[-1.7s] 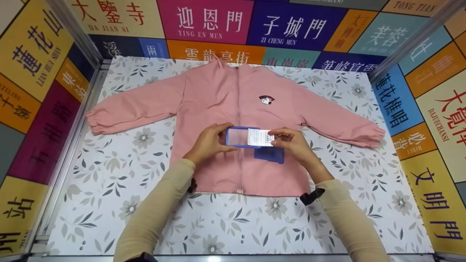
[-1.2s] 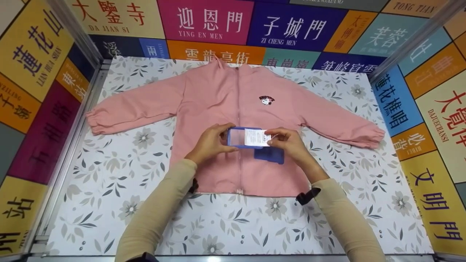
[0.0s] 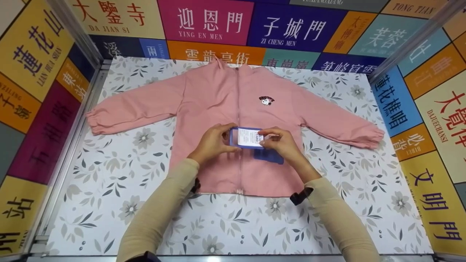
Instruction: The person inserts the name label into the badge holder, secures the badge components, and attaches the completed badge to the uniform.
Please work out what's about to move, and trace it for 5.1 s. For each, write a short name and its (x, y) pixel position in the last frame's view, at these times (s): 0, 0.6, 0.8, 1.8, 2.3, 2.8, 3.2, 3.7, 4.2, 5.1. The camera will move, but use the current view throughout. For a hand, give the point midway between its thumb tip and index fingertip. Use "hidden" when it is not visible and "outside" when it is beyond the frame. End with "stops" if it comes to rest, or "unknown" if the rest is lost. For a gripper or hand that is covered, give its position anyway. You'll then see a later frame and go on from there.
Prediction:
blue badge holder frame: (246, 138) (246, 139) (246, 138) (242, 137) (239, 139) stops
white name label card: (251, 138) (249, 138) (249, 137) (241, 137) (238, 139) stops
blue badge back cover: (269, 154) (269, 154) (269, 154) (269, 154) (269, 153) (270, 153) (273, 146) (266, 141) stops
left hand: (243, 135) (244, 134) (244, 134) (238, 134) stops
right hand: (265, 136) (262, 135) (263, 134) (285, 145) (283, 151) (283, 152) (287, 146) (281, 141) stops

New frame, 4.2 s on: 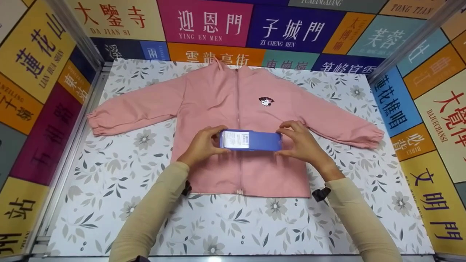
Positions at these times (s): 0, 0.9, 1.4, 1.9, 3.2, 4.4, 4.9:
blue badge holder frame: (237, 140) (238, 140) (239, 141) (240, 142) (245, 144) stops
blue badge back cover: (265, 141) (262, 142) (257, 143) (254, 143) (250, 145) (245, 145) (246, 143)
right hand: (280, 140) (277, 141) (272, 141) (268, 141) (265, 142) (260, 144) (261, 143)

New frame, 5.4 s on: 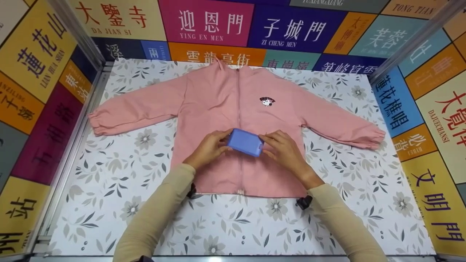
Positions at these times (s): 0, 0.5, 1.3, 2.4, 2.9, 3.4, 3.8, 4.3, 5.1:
metal badge clip with pin: hidden hidden hidden (275, 137) (274, 137) (274, 137) (275, 133) (273, 126) (255, 118)
left hand: (237, 136) (236, 136) (241, 153) stops
right hand: (265, 140) (264, 136) (259, 123) (276, 119) (281, 132) (282, 134) (283, 130) (281, 126) (264, 111)

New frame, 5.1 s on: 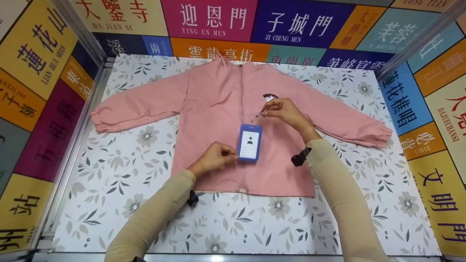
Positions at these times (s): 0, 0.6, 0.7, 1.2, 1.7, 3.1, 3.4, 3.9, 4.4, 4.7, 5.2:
blue badge holder frame: (249, 143) (249, 142) (249, 142) (248, 143) (246, 142) (241, 142) (239, 150) (239, 151) (241, 151) (238, 150) (228, 142)
white name label card: (249, 144) (249, 143) (249, 144) (247, 144) (246, 143) (239, 143) (238, 151) (238, 152) (241, 153) (238, 151) (229, 144)
metal badge clip with pin: (258, 116) (256, 116) (256, 116) (255, 118) (253, 122) (246, 122) (245, 123) (245, 123) (243, 121) (239, 122) (229, 117)
left hand: (242, 155) (242, 153) (241, 153) (239, 153) (237, 148) (250, 128) (250, 128) (250, 128) (249, 126) (245, 126) (234, 121)
right hand: (267, 108) (259, 108) (258, 107) (256, 108) (254, 111) (249, 117) (249, 116) (249, 116) (247, 112) (243, 112) (233, 108)

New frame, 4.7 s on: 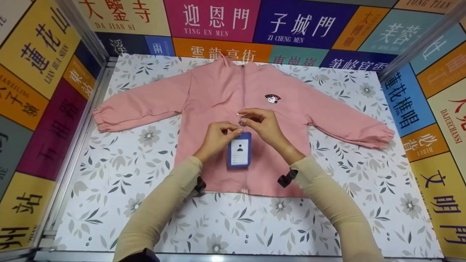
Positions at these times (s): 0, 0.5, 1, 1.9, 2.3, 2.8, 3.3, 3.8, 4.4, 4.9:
blue badge holder frame: (240, 150) (230, 143) (225, 139) (223, 129) (223, 137) (223, 138) (224, 137) (224, 135) stops
white name label card: (240, 151) (230, 144) (225, 140) (223, 131) (223, 138) (223, 139) (224, 138) (224, 137) (226, 136) (227, 134)
metal badge clip with pin: (242, 122) (232, 117) (225, 115) (224, 105) (223, 112) (222, 114) (223, 114) (223, 113) stops
left hand: (248, 126) (236, 121) (230, 117) (218, 98) (221, 99) stops
right hand: (245, 113) (235, 108) (229, 105) (231, 96) (230, 103) (228, 103) (229, 103) (228, 102) (227, 101) (227, 98)

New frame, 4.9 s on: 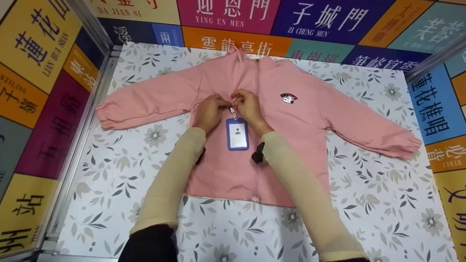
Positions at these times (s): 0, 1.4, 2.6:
blue badge holder frame: (237, 134) (232, 133) (226, 134)
white name label card: (238, 135) (232, 134) (226, 134)

